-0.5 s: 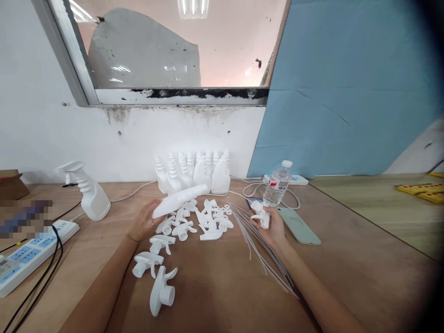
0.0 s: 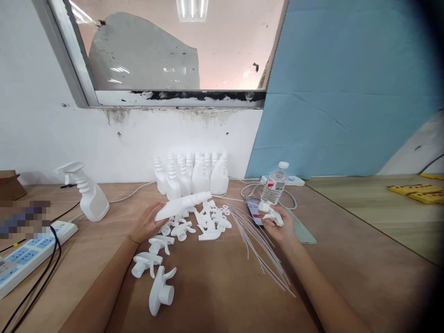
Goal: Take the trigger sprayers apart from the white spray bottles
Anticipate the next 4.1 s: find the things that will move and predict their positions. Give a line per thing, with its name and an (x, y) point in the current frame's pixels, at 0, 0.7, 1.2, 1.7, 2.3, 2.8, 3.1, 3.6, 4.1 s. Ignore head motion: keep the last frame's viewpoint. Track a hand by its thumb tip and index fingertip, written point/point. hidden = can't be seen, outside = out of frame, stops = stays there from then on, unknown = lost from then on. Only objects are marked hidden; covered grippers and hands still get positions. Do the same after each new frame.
white trigger sprayer with tube: (271, 214) (251, 207) (259, 189) (205, 193) (204, 195) (205, 197) stops
white spray bottle: (181, 205) (196, 206) (217, 219) (199, 234) (195, 228) stops
left hand: (163, 220)/(169, 217) (174, 222)/(183, 219) (196, 234)/(202, 230) (195, 228)/(194, 233) (200, 191)/(204, 189) (200, 194)/(204, 194) (201, 196)/(203, 199) stops
right hand: (270, 208)/(270, 206) (249, 215)/(251, 201) (255, 198)/(250, 195) (209, 205)/(210, 197) (208, 209)/(199, 205) (204, 210)/(200, 201) (200, 210)/(199, 201) (203, 210)/(204, 191) (202, 212)/(203, 192)

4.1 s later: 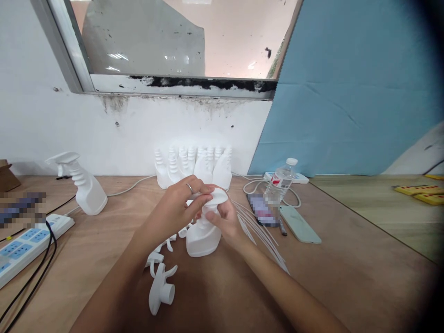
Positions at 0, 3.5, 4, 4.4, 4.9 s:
white trigger sprayer with tube: (216, 197) (83, 160) stops
white spray bottle: (204, 235) (103, 191) (106, 193) stops
white trigger sprayer: (213, 231) (213, 231) (213, 231) (213, 231) (221, 227)
left hand: (210, 196)/(210, 198) (115, 198)/(95, 206) unknown
right hand: (208, 211)/(209, 188) (253, 185)/(250, 167) (242, 189)/(236, 182) (234, 227)/(221, 216) (230, 232)/(226, 221)

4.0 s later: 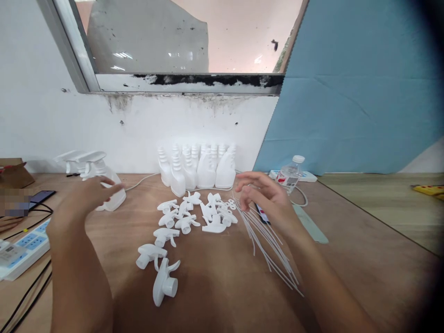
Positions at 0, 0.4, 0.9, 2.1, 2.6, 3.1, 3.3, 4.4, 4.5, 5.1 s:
white trigger sprayer: (214, 227) (214, 227) (224, 223) (217, 237) (216, 237) (214, 238) (214, 235) (212, 237) (212, 237) (216, 236)
small white gasket ring: hidden hidden hidden (233, 222) (227, 223) (216, 233) (217, 234) hidden hidden hidden
right hand: (243, 186)/(238, 179) (236, 224)/(223, 213) (232, 229)/(228, 219) (234, 223)/(229, 218) (229, 224)/(229, 226) (224, 238)/(216, 238) (225, 240)/(220, 240) (223, 238)/(215, 239) (223, 238)/(214, 240) (222, 236)/(220, 232)

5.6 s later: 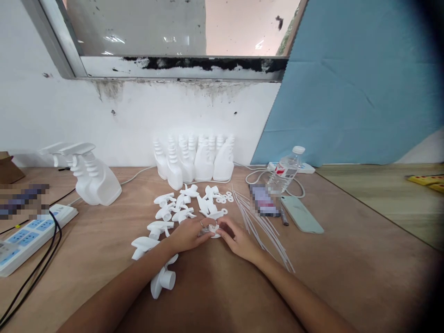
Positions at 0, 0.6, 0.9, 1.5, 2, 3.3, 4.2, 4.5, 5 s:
thin white dip tube: hidden hidden hidden hidden (267, 224) (245, 210) (239, 212) (240, 204) (238, 203)
left hand: (212, 234)/(214, 225) (211, 238)/(216, 231) (212, 239)/(217, 234) (212, 238)/(216, 233) (214, 239)/(214, 236) (214, 241)/(218, 227) (215, 241)/(216, 231) (215, 241)/(213, 233) (215, 240)/(216, 230)
right hand: (219, 230)/(218, 227) (219, 234)/(219, 230) (219, 235)/(218, 231) (229, 221)/(227, 224) (265, 214)/(270, 219) (230, 221)/(227, 221) (219, 225)/(215, 229) stops

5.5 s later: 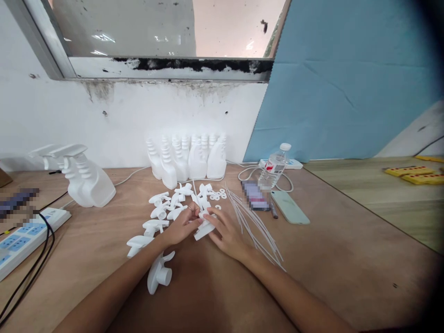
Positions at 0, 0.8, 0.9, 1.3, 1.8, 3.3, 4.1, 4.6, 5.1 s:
white trigger sprayer: (205, 227) (227, 231) (232, 234) (244, 241) (233, 217) (197, 183) (195, 188) stops
white spray bottle: (169, 169) (172, 168) (170, 163) (138, 168) (158, 168) (198, 221) (190, 223) stops
thin white dip tube: (196, 194) (203, 188) (203, 188) (203, 190) (201, 193) hidden hidden hidden hidden
left hand: (204, 217)/(197, 218) (174, 162)/(166, 152) (174, 165)/(167, 152) (161, 171)/(166, 159) (178, 180)/(189, 169) (191, 210)/(195, 190) (190, 186)/(195, 185) stops
right hand: (213, 229)/(204, 216) (230, 230)/(227, 218) (232, 231)/(232, 220) (231, 234)/(243, 222) (234, 223)/(233, 207) (206, 185)/(204, 185) (190, 204)/(190, 183) (193, 204)/(191, 180) (197, 201)/(190, 201)

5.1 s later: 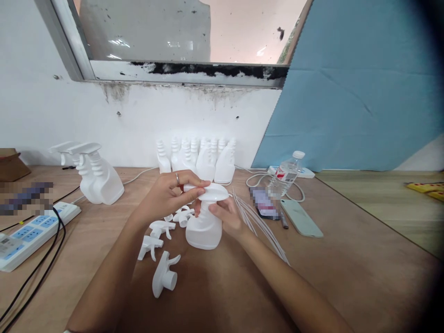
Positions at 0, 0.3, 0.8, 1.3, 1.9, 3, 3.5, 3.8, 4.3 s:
white trigger sprayer: (212, 193) (211, 194) (211, 192) (218, 195) (216, 193) (95, 152) stops
white spray bottle: (204, 229) (204, 230) (208, 230) (211, 233) (212, 232) (118, 185) stops
left hand: (203, 191)/(208, 190) (203, 192)/(207, 190) (182, 205)/(192, 184) (186, 231)/(192, 217) (203, 235)/(203, 221) (125, 187)/(110, 190) (122, 183)/(105, 191) unknown
right hand: (209, 206)/(201, 205) (212, 205)/(202, 204) (209, 207)/(203, 199) (205, 212)/(200, 209) (204, 211)/(195, 197) (261, 168)/(251, 163) (260, 169)/(252, 167) (229, 198)/(225, 200) (229, 214)/(225, 214)

